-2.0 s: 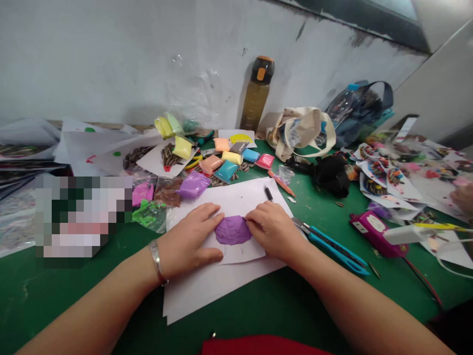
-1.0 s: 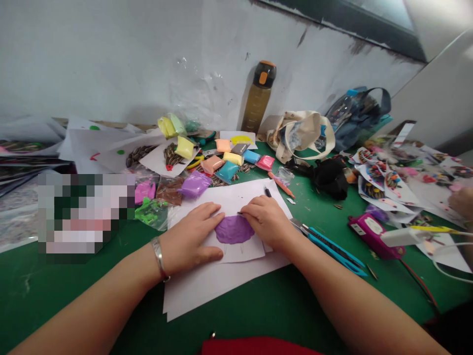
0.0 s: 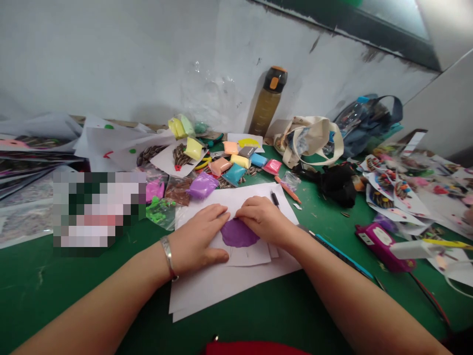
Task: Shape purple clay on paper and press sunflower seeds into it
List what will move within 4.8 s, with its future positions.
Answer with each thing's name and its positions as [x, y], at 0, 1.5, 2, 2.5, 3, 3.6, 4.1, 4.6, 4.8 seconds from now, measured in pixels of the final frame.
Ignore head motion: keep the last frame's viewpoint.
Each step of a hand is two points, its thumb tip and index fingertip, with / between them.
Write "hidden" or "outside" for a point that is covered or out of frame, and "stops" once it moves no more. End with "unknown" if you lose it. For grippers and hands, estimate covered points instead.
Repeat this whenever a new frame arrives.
sunflower seed: [234, 218] hidden [261, 231] [262, 237] [261, 235] [259, 238] [258, 241] [259, 238] [263, 234]
right hand: [241, 215]/[234, 219] [235, 215]/[230, 220] [266, 230]/[257, 232] [266, 234]/[260, 239] [266, 231]/[259, 236] [264, 234]/[255, 238] [264, 237]/[256, 241] [265, 235]/[259, 241] [268, 232]/[262, 237]

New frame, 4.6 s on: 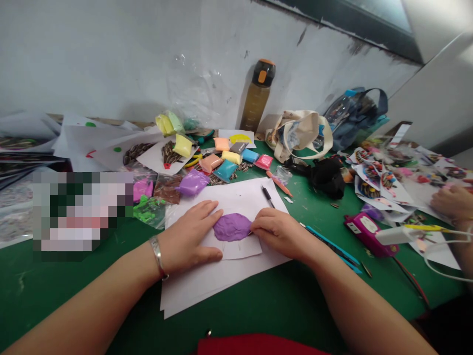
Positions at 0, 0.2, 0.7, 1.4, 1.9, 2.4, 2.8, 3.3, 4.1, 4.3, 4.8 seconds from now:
sunflower seed: [251, 233] [255, 229] [253, 227] [254, 224] [253, 221] [254, 221] [254, 225] [254, 227] [243, 241] stops
right hand: [256, 229]/[251, 236] [259, 226]/[253, 231] [258, 223]/[252, 230] [260, 220]/[253, 224] [257, 224]/[253, 228] [259, 226]/[259, 231] [260, 229]/[260, 236] [260, 230]/[261, 238] [250, 237]/[246, 241] [248, 237]/[245, 243] [243, 238]/[244, 245]

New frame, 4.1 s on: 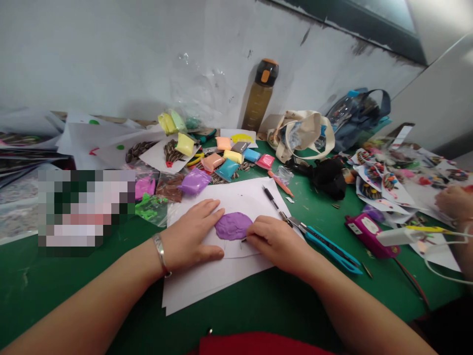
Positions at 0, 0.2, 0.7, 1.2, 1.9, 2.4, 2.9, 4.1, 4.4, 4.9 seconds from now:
sunflower seed: [244, 240] [244, 240] [241, 240] [234, 241] [225, 242] [221, 241] hidden [234, 217] hidden hidden
left hand: [222, 251]/[225, 212] [221, 252]/[225, 212] [221, 252]/[225, 212] [221, 252]/[223, 212] [220, 254]/[224, 212] [222, 255]/[224, 213] [224, 255]/[225, 214] [230, 262]/[226, 215] [226, 261]/[229, 214] [225, 262]/[226, 215]
right hand: [251, 236]/[248, 240] [249, 236]/[247, 242] [244, 237]/[246, 244] [239, 239]/[240, 248] [233, 240]/[236, 249] [228, 240]/[232, 249] [227, 237]/[231, 245] [239, 219]/[239, 224] [234, 232]/[232, 239] [234, 242]/[233, 248]

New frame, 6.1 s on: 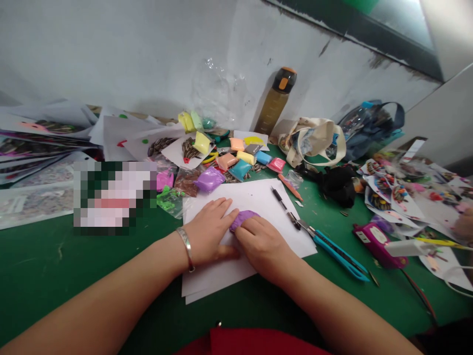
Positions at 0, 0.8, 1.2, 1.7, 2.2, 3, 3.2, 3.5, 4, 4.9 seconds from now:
sunflower seed: hidden hidden hidden [264, 216] [262, 222] [258, 232] [258, 232] [257, 231] [258, 233] [260, 220]
right hand: [243, 235]/[241, 242] [247, 238]/[247, 248] [248, 237]/[246, 245] [270, 217]/[266, 222] [264, 229]/[262, 237] [266, 230]/[263, 235] [266, 231]/[262, 235] [265, 231]/[262, 236] [267, 232]/[264, 237] [267, 220]/[263, 222]

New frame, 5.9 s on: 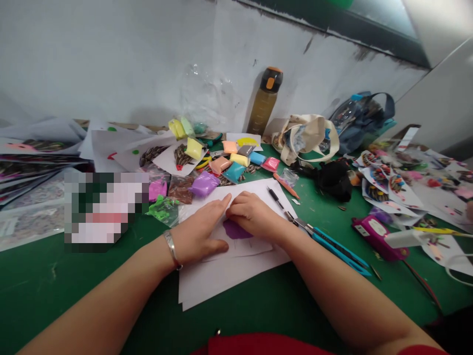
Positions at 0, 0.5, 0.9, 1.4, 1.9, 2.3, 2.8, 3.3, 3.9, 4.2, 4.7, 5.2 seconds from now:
sunflower seed: hidden hidden hidden hidden hidden [248, 210] [252, 215] [261, 202] hidden hidden hidden [246, 201]
left hand: [227, 241]/[234, 195] [227, 241]/[233, 199] [226, 243]/[230, 206] [226, 244]/[230, 213] [230, 252]/[233, 215] [231, 256]/[236, 214] [233, 259]/[238, 214] [235, 254]/[235, 212] [234, 255]/[234, 213] unknown
right hand: [229, 214]/[231, 223] [231, 211]/[232, 221] [234, 210]/[233, 219] [236, 209]/[234, 216] [251, 209]/[247, 213] [254, 210]/[250, 215] [257, 212]/[254, 218] [266, 203]/[258, 203] [268, 223]/[249, 214] [265, 222]/[245, 213] [272, 227]/[248, 214] [270, 239]/[248, 225]

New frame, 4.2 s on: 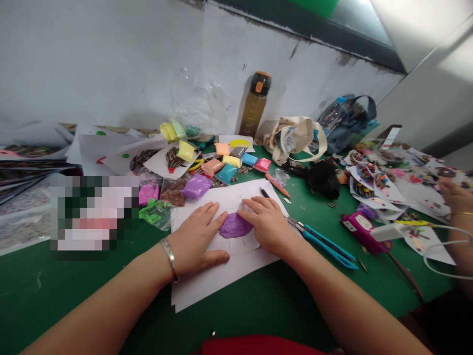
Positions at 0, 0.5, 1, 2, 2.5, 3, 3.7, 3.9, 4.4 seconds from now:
right hand: [258, 222]/[237, 214] [264, 227]/[241, 215] [263, 239]/[240, 226] [261, 245]/[241, 237] [257, 245]/[238, 238] [252, 245]/[233, 239] [240, 246]/[237, 227] [238, 250]/[234, 228] [225, 259]/[221, 226]

